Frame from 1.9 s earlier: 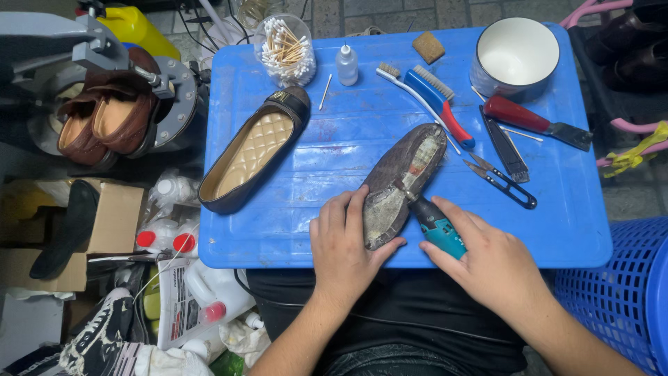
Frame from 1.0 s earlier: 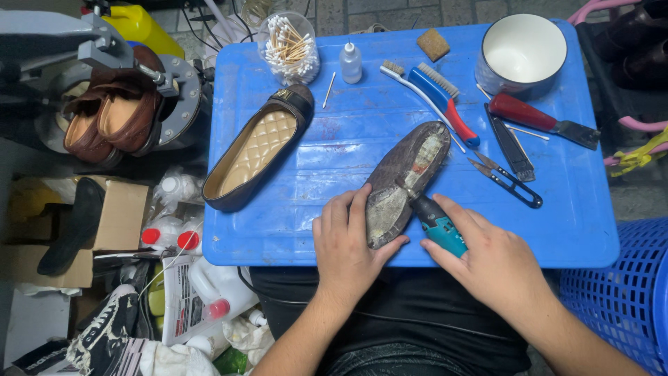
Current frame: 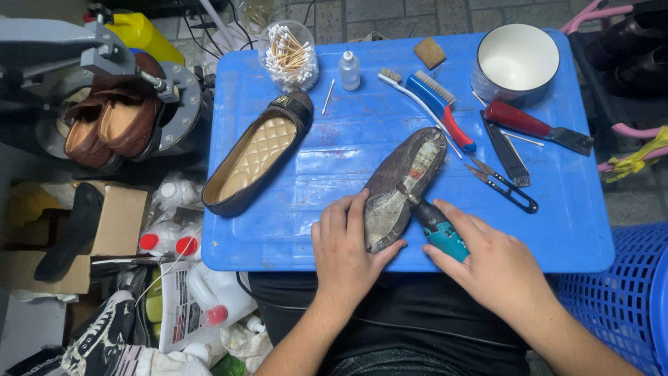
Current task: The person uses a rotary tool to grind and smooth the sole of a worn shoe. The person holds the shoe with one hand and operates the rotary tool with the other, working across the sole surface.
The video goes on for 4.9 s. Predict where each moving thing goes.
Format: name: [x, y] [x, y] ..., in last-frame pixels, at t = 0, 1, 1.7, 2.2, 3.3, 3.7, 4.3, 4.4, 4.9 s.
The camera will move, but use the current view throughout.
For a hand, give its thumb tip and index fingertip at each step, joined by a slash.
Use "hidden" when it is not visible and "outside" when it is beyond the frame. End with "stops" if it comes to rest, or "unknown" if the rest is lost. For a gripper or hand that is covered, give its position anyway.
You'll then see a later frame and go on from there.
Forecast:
teal and black rotary tool: [443, 233] [432, 241] [430, 241] [426, 245] [424, 246] [439, 240] [441, 239] [438, 233] [433, 229]
left hand: [403, 246]/[363, 191] [403, 243]/[363, 190] [402, 243]/[363, 190] [403, 243]/[363, 190] [404, 244]/[362, 191] [412, 252]/[347, 188] [394, 251]/[351, 187] stops
right hand: [425, 250]/[438, 198] [417, 260]/[427, 206] [420, 260]/[426, 205] [416, 264]/[421, 209] [416, 266]/[419, 210] [425, 258]/[438, 208] [420, 258]/[435, 204] [419, 251]/[434, 200] [412, 244]/[429, 196]

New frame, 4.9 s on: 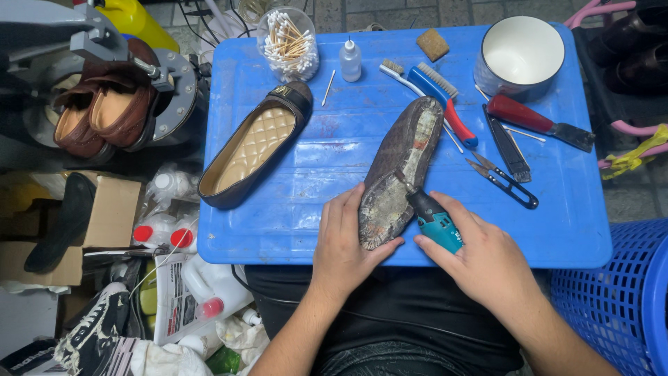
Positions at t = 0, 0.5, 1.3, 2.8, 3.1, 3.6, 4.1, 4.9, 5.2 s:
teal and black rotary tool: [438, 225] [436, 225] [435, 227] [432, 232] [425, 238] [439, 222] [436, 222] [426, 228] [426, 230]
right hand: [417, 240]/[435, 192] [418, 242]/[433, 193] [418, 244]/[431, 195] [419, 251]/[426, 197] [414, 258]/[417, 205] [421, 237]/[438, 190] [420, 240]/[433, 189] [411, 247]/[425, 196] [410, 249]/[424, 199]

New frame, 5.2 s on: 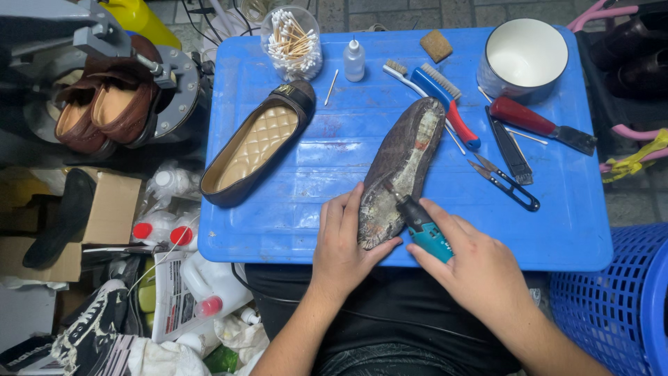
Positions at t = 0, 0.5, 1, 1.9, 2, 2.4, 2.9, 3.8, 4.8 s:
teal and black rotary tool: [427, 232] [422, 239] [422, 238] [424, 237] [419, 240] [426, 235] [425, 231] [415, 240] [419, 236]
right hand: [411, 250]/[425, 200] [410, 259]/[416, 205] [409, 257]/[415, 202] [410, 255]/[418, 200] [408, 260]/[411, 206] [413, 254]/[421, 200] [412, 249]/[422, 196] [403, 261]/[404, 207] [407, 257]/[410, 202]

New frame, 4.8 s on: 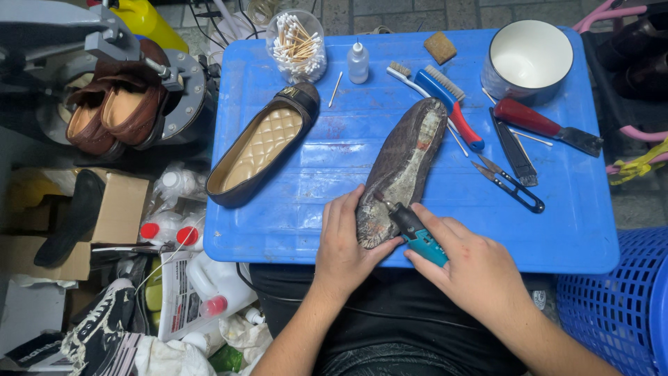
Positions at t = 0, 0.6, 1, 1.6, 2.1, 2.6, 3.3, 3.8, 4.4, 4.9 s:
teal and black rotary tool: [421, 237] [429, 229] [421, 238] [417, 239] [421, 236] [420, 236] [416, 240] [428, 240] [411, 225] [408, 227]
left hand: [402, 241]/[359, 184] [401, 243]/[361, 184] [400, 241]/[361, 184] [399, 244]/[362, 185] [401, 243]/[362, 186] [401, 243]/[362, 186] [397, 244]/[361, 186] [385, 235]/[353, 172] stops
right hand: [409, 258]/[412, 203] [414, 246]/[429, 197] [405, 258]/[413, 204] [400, 258]/[410, 203] [406, 254]/[415, 197] [405, 255]/[415, 199] [402, 260]/[406, 205] [414, 259]/[420, 206] [399, 246]/[403, 194] [397, 247]/[400, 195]

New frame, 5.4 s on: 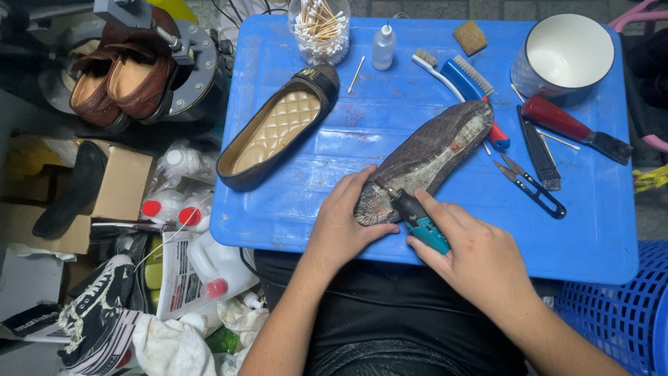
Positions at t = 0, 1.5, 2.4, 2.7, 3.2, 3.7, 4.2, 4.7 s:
teal and black rotary tool: [423, 225] [425, 229] [435, 227] [441, 222] [456, 217] stops
right hand: [410, 244]/[417, 191] [412, 247]/[419, 195] [420, 246]/[430, 191] [426, 242]/[440, 192] [439, 232]/[461, 182] [436, 237]/[452, 189] [436, 239]/[451, 189] [438, 235]/[456, 184]

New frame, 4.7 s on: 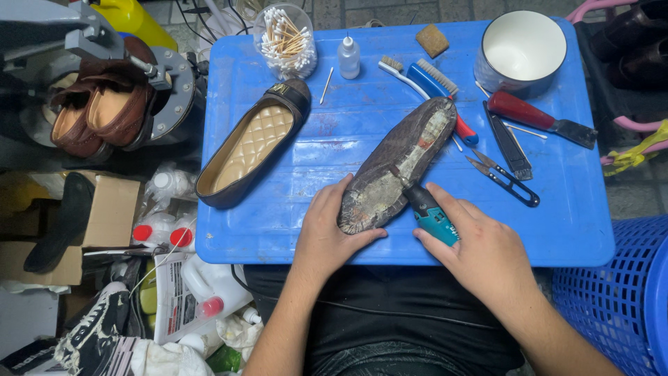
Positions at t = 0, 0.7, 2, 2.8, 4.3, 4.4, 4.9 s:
teal and black rotary tool: [434, 217] [443, 215] [440, 222] [435, 228] [440, 228] [436, 236] [441, 228]
left hand: [385, 236]/[350, 173] [386, 236]/[350, 170] [403, 240]/[362, 170] stops
right hand: [418, 234]/[432, 182] [424, 233]/[441, 184] [415, 234]/[434, 199] [410, 241]/[423, 198] [425, 248]/[444, 202] [422, 253]/[435, 207] [422, 247]/[440, 199]

